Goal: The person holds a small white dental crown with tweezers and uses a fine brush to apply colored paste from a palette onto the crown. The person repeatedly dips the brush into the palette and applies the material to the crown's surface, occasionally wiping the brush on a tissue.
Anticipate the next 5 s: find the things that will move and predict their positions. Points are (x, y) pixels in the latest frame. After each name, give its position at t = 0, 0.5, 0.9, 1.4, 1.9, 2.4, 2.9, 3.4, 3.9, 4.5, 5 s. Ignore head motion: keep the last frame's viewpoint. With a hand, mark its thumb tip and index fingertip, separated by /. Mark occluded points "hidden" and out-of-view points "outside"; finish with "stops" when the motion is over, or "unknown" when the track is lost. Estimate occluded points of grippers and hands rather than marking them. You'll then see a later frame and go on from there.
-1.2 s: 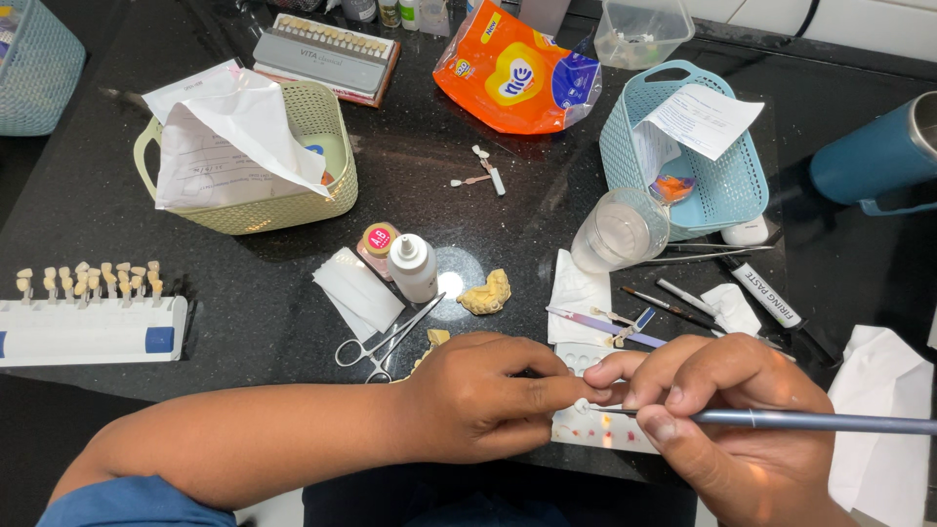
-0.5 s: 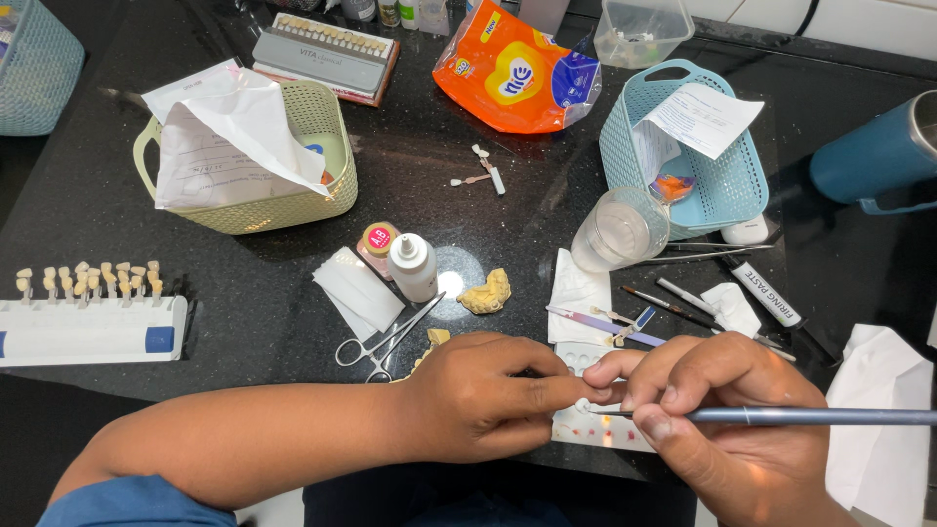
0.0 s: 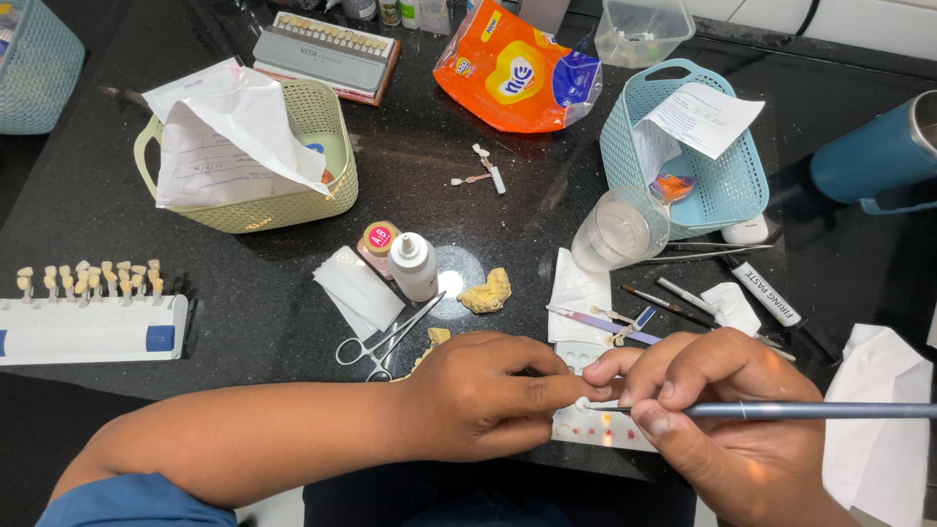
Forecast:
fine paintbrush with blue-grey handle: (773, 410) (776, 416) (776, 418) (779, 429) (846, 423) (812, 398) (789, 384) (788, 378) (811, 385) (810, 414) (795, 432)
small white dental crown: (583, 404) (584, 407) (583, 407) (585, 408) (574, 395) (577, 395) (574, 396) (577, 398) (575, 395) stops
left hand: (552, 420)/(590, 391) (550, 422)/(592, 397) (547, 422)/(591, 397) (548, 421)/(594, 396) (548, 406)/(605, 377) (554, 404)/(610, 373) (552, 406)/(607, 373) (552, 407)/(606, 375) (550, 406)/(607, 372) (544, 411)/(596, 385) (536, 417)/(579, 386)
right hand: (653, 407)/(676, 397) (654, 415)/(676, 404) (656, 414)/(675, 403) (660, 406)/(679, 392) (752, 384)/(773, 382) (719, 370)/(737, 369) (710, 370)/(722, 359) (708, 368)/(720, 359) (719, 373)/(734, 363) (704, 402)/(733, 391) (660, 415)/(689, 407)

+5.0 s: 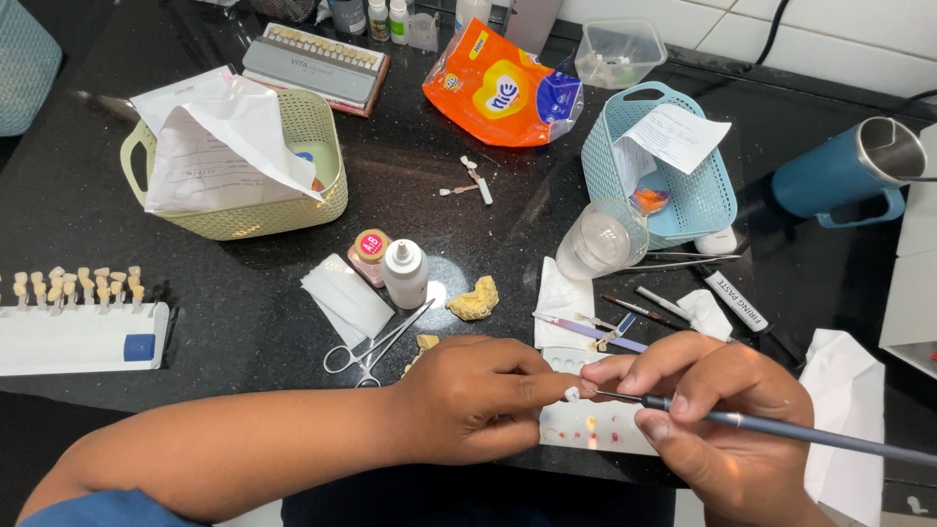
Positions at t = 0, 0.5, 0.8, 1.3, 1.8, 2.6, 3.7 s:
fine paintbrush with blue-grey handle: (776, 427) (756, 433) (753, 432) (755, 433) (754, 427) (753, 450) (743, 461)
right hand: (652, 416)/(679, 407) (641, 428)/(666, 420) (637, 427)/(661, 420) (640, 431)/(665, 422) (644, 428)/(666, 421) (643, 432)/(674, 423) (633, 437)/(663, 435)

